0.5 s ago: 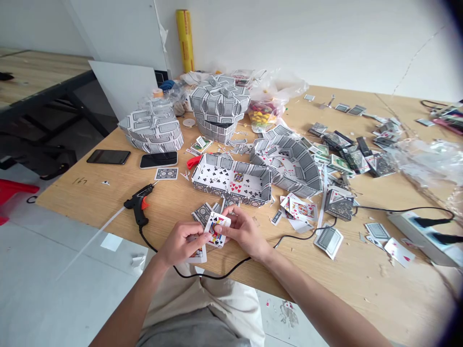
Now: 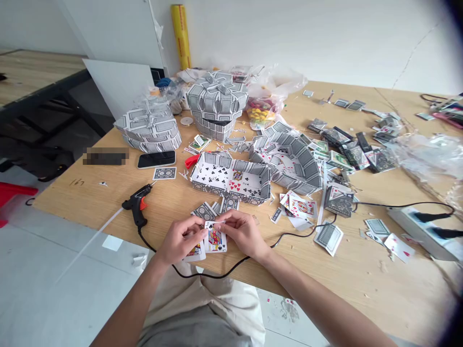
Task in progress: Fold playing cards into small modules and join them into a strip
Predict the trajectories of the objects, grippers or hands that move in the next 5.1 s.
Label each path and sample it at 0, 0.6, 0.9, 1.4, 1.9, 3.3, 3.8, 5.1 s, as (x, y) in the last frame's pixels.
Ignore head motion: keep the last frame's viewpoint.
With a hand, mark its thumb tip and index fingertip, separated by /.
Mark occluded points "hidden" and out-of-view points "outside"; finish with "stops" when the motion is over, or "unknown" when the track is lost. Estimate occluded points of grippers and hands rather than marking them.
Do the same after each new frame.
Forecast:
folded queen of spades playing card: (195, 251) (195, 251) (195, 251) (195, 251) (195, 251) (191, 241) (204, 231) (211, 219)
folded jack of clubs playing card: (215, 237) (210, 239) (211, 238) (216, 215) (211, 216) (215, 208) stops
left hand: (208, 231)/(206, 232) (203, 228)/(204, 231) (203, 228)/(204, 230) (199, 220)/(196, 210) (210, 233)/(209, 228) (190, 210)/(189, 213) (204, 226)/(200, 236) (202, 229)/(200, 208)
right hand: (215, 227)/(217, 225) (214, 225)/(211, 224) (213, 229)/(212, 224) (218, 222)/(219, 216) (215, 231)/(218, 211) (199, 251)/(201, 245) (212, 227)/(210, 227) (211, 231)/(212, 223)

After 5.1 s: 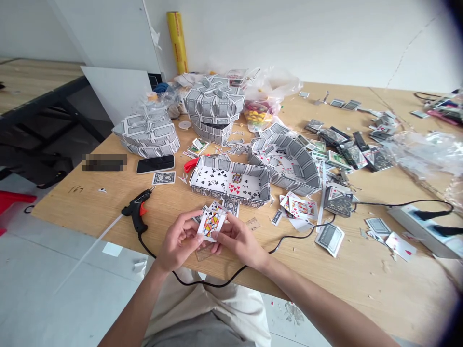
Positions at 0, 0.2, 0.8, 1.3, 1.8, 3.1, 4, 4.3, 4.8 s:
folded queen of spades playing card: (211, 225) (211, 224) (209, 234) (185, 214) (185, 216) (189, 225) (195, 229) (194, 230) (207, 226)
folded jack of clubs playing card: (216, 210) (216, 210) (216, 210) (216, 210) (211, 221) (214, 238) (208, 244) (208, 245) (212, 243)
left hand: (202, 234)/(200, 212) (204, 233)/(202, 220) (200, 231)/(203, 231) (190, 223)/(192, 216) (189, 223)/(190, 210) (201, 224)/(199, 223) (205, 231)/(200, 230) (205, 232)/(203, 232) (201, 231)/(205, 226)
right hand: (211, 236)/(212, 227) (213, 233)/(214, 227) (215, 232)/(210, 232) (212, 235)/(219, 219) (218, 226)/(216, 218) (215, 229)/(216, 223) (212, 233)/(211, 233) (211, 239)/(215, 237) (216, 230)/(222, 232)

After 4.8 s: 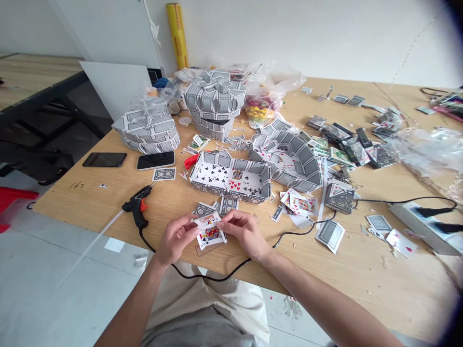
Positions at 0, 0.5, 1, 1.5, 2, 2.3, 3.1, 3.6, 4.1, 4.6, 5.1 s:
folded queen of spades playing card: (207, 222) (211, 214) (208, 219) (208, 234) (214, 227) (210, 222) (208, 219) (209, 222) (209, 224) stops
folded jack of clubs playing card: (211, 236) (213, 232) (211, 233) (208, 238) (214, 236) (214, 227) (208, 215) (208, 213) (208, 219) (208, 222) (210, 222)
left hand: (201, 227)/(205, 222) (200, 227)/(205, 228) (203, 224)/(205, 228) (201, 226)/(202, 226) (203, 235)/(204, 223) (204, 228)/(201, 230) (205, 227)/(202, 223) (205, 225)/(199, 227) (205, 227)/(201, 228) (203, 227)/(198, 233) (206, 227)/(201, 232)
right hand: (216, 226)/(222, 228) (219, 220)/(223, 223) (214, 228)/(220, 228) (216, 227)/(215, 226) (220, 223)/(216, 219) (221, 223)/(215, 219) (217, 226)/(217, 225) (215, 227)/(221, 219) (214, 230)/(217, 228) stops

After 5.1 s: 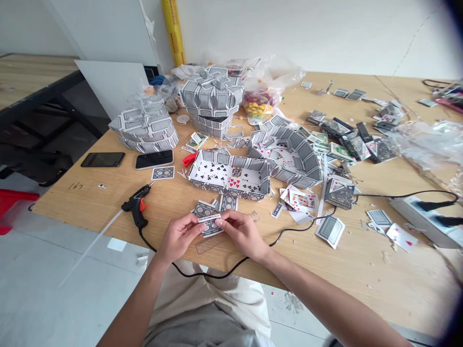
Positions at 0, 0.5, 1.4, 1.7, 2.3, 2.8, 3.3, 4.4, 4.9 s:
folded queen of spades playing card: (211, 226) (211, 223) (208, 223) (209, 225) (208, 221) (204, 220) (201, 218) (191, 237) (191, 236)
left hand: (205, 225)/(201, 230) (207, 226)/(207, 226) (210, 231)/(211, 225) (207, 226)/(207, 225) (206, 229)/(208, 233) (209, 237)/(209, 223) (204, 228)/(204, 212) (187, 221)/(200, 230) (191, 219)/(204, 230)
right hand: (215, 222)/(216, 228) (216, 219)/(217, 224) (213, 225)/(212, 223) (213, 226)/(216, 227) (214, 222)/(214, 216) (210, 239)/(209, 220) (213, 236)/(215, 206) (215, 241)/(218, 207) (213, 237)/(219, 214)

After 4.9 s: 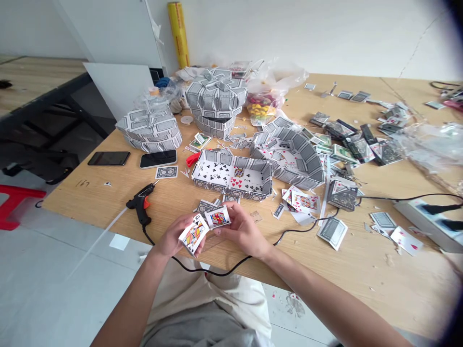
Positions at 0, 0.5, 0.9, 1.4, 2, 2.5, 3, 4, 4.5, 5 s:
folded queen of spades playing card: (194, 233) (196, 237) (197, 238) (203, 236) (212, 238) (213, 231) (209, 216) (214, 216) (212, 218) (210, 222)
folded jack of clubs playing card: (218, 218) (218, 222) (216, 224) (219, 219) (211, 213) (213, 219) (210, 207) (214, 211) (212, 214) (210, 220)
left hand: (194, 217)/(207, 228) (199, 221)/(211, 231) (202, 219)/(206, 234) (201, 215)/(207, 221) (205, 221)/(198, 221) (207, 228)/(209, 221) (208, 221)/(208, 222) (211, 221)/(210, 222) (210, 221)/(207, 227) (207, 226)/(210, 218)
right hand: (215, 234)/(221, 213) (213, 239)/(214, 222) (211, 240)/(211, 227) (214, 232)/(219, 218) (216, 223)/(222, 209) (220, 216)/(219, 217) (216, 225)/(216, 225) (217, 219)/(220, 226) (215, 222)/(219, 230) (217, 224)/(213, 225)

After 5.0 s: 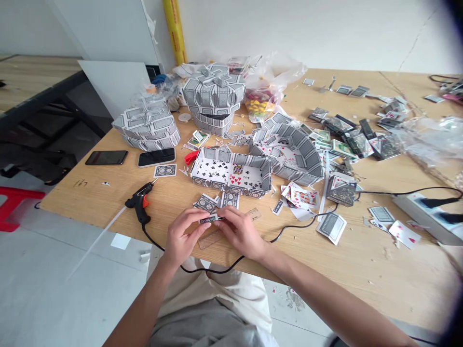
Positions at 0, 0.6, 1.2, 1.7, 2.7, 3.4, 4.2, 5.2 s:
folded queen of spades playing card: (209, 220) (216, 227) (215, 227) (216, 228) (219, 230) (211, 224) stops
folded jack of clubs playing card: (209, 218) (216, 225) (215, 225) (216, 226) (219, 228) (211, 223) stops
left hand: (207, 223)/(209, 216) (210, 230)/(218, 228) (215, 232)/(221, 228) (217, 232)/(224, 228) (213, 232)/(215, 232) (210, 228)/(209, 224) (207, 230)/(208, 224) (210, 226)/(210, 226)
right hand: (216, 221)/(212, 222) (216, 231)/(207, 226) (222, 231)/(210, 229) (219, 231)/(212, 230) (216, 234)/(205, 230) (217, 221)/(212, 223) (215, 230)/(212, 225) (215, 224)/(215, 225)

